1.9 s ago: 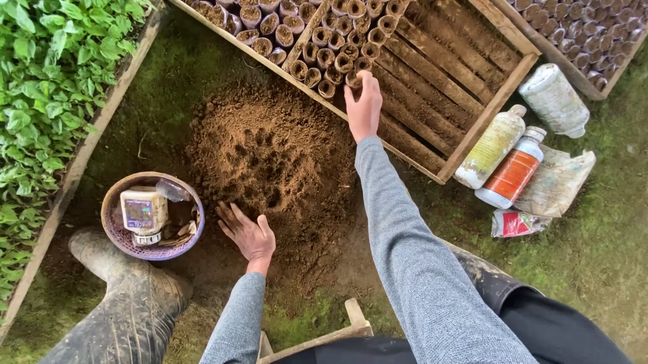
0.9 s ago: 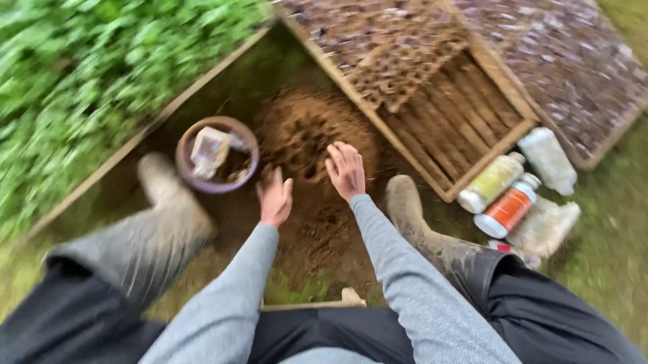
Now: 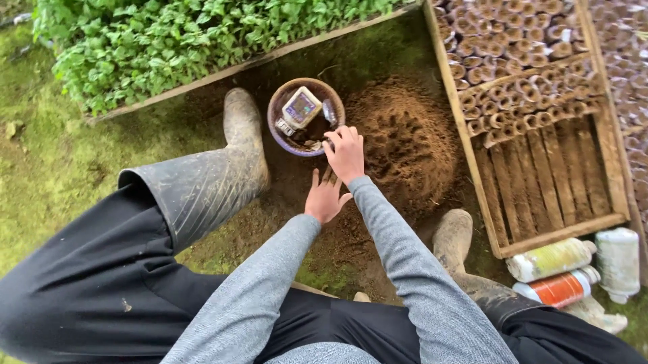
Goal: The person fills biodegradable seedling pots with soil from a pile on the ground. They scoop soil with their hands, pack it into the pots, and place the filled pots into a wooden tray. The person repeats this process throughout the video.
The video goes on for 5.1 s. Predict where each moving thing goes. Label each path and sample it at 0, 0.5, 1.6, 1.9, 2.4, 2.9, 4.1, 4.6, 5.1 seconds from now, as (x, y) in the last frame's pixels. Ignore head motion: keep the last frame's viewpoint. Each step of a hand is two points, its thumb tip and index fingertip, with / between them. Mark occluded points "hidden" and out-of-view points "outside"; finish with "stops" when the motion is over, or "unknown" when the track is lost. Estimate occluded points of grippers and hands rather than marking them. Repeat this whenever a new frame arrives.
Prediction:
small brown seedling pot: hidden hidden (426, 164) (427, 161) (424, 161) (404, 169) (405, 151) (397, 130) (376, 109)
left hand: (354, 193)/(343, 173) (349, 190)/(345, 174) (426, 149)/(427, 161) (433, 160)/(428, 162) (432, 156)/(441, 152) (409, 166)/(413, 150) (405, 143)/(407, 125) (392, 120)/(400, 110) (367, 100)/(368, 82)
right hand: (324, 143)/(326, 137) (308, 140)/(313, 139) (434, 159)/(433, 158) (435, 156)/(434, 157) (434, 159)/(432, 157) (411, 162)/(408, 161) (406, 153)/(411, 146) (407, 159)/(418, 141) (355, 185)/(337, 164)

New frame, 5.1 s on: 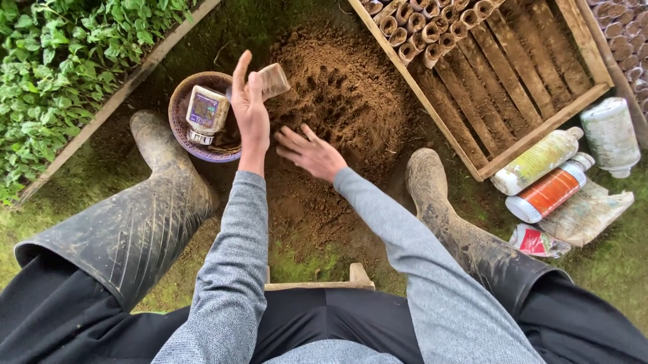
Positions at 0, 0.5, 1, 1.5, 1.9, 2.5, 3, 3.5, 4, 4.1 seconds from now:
small brown seedling pot: (271, 81) (284, 110) (319, 118) (315, 121) (306, 121) (304, 127) (309, 123) (306, 125) (313, 120) (312, 120)
left hand: (255, 76)/(248, 53) (267, 88)/(275, 70) (322, 140)/(324, 137) (315, 133)/(322, 127) (313, 139)/(313, 139) (305, 143)/(309, 139) (314, 144)/(321, 136) (313, 151)/(317, 149) (314, 141)/(322, 138) (314, 138)/(320, 139)
right hand: (304, 161)/(274, 149) (315, 120)/(316, 122) (333, 107)/(323, 98) (335, 119)/(314, 100) (332, 124)/(316, 94) (317, 133)/(309, 111) (326, 125)/(305, 106) (327, 128)/(317, 119) (330, 139)/(315, 109) (330, 123)/(310, 103)

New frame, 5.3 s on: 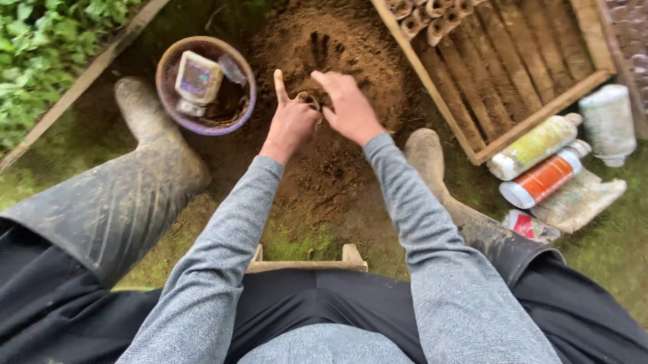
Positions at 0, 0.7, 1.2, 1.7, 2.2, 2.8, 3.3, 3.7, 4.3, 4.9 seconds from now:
small brown seedling pot: (308, 101) (308, 103) (297, 105) (305, 99) (302, 101) (303, 100) (304, 97) (304, 87) (322, 83) (308, 86)
left hand: (312, 123)/(316, 122) (313, 117)/(321, 111) (301, 122)/(304, 123) (310, 114)/(316, 111) (307, 118)/(309, 122) (309, 115)/(312, 121) (310, 114)/(315, 109) (312, 96)/(321, 95) (304, 74)/(332, 77) (294, 67)/(318, 79)
right hand: (324, 109)/(313, 74) (329, 115)/(305, 91) (325, 105)/(316, 99) (329, 114)/(307, 87) (323, 99)/(315, 91) (324, 109)/(314, 79) (319, 106)/(297, 84) (322, 100)/(318, 78) (325, 96)/(325, 74) (323, 95)/(309, 75)

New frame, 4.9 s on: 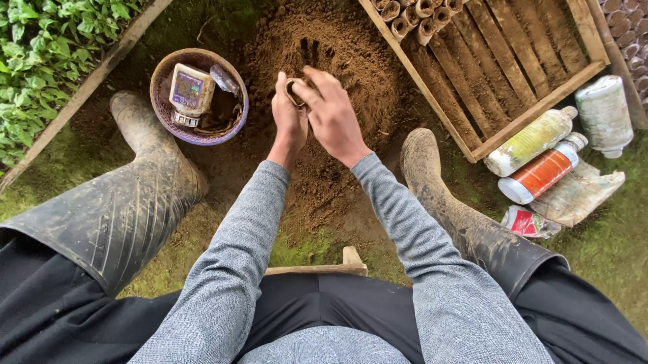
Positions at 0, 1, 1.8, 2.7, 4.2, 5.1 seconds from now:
left hand: (282, 74)/(307, 85) (297, 83)/(303, 92) (297, 73)/(313, 81) (303, 82)/(314, 91) (290, 65)/(307, 74) (304, 81)/(310, 93)
right hand: (312, 101)/(297, 82) (307, 96)/(310, 72) (306, 102)/(306, 92) (310, 101)/(312, 94) (299, 100)/(299, 77) (307, 101)/(308, 94)

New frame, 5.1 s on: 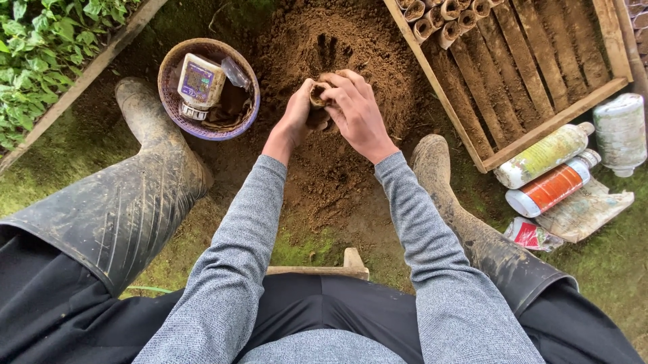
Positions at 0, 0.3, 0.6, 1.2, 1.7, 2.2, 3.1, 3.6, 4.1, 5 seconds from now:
small brown seedling pot: (321, 94) (321, 91) (323, 86) (315, 88) (304, 90) (323, 90) (326, 93) (324, 95) (322, 93) (406, 78)
left hand: (321, 83)/(326, 96) (320, 78)/(327, 88) (316, 73)/(326, 81) (308, 72)/(320, 80) (296, 77)/(307, 82) (310, 78)/(324, 81) (320, 83)/(335, 87) (318, 85)/(332, 87) (313, 86)/(328, 91) (313, 95)/(326, 104)
right hand: (323, 105)/(324, 98) (324, 100)/(326, 98) (333, 95)/(321, 96) (330, 102)/(309, 88) (335, 113)/(330, 105) (321, 98)/(331, 69) (320, 114)/(321, 88) (320, 111)/(319, 88) (316, 113)/(316, 94) (391, 73)/(398, 74)

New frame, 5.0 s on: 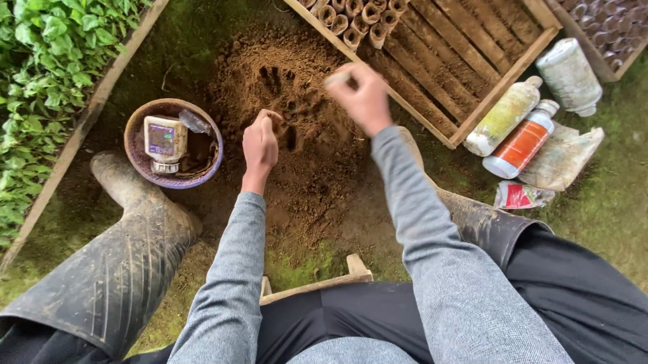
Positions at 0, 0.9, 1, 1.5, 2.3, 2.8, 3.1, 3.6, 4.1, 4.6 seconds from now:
small brown seedling pot: (342, 81) (372, 41) stops
left hand: (265, 118)/(282, 123) (278, 155)/(254, 135) (278, 156)/(255, 135) (276, 156)/(253, 136) (273, 155)/(259, 136) (230, 141)/(260, 131) (232, 148)/(248, 149) (251, 184)/(250, 183) (248, 181)/(248, 181) (235, 120)/(252, 122)
right hand: (328, 80)/(335, 79) (367, 54)/(376, 39) (368, 55)/(376, 41) (365, 52)/(370, 48) (326, 93)/(324, 89) (270, 168)/(250, 162) (258, 141)/(239, 141) (196, 167)/(195, 158) (188, 161)/(192, 160) (255, 115)/(247, 116)

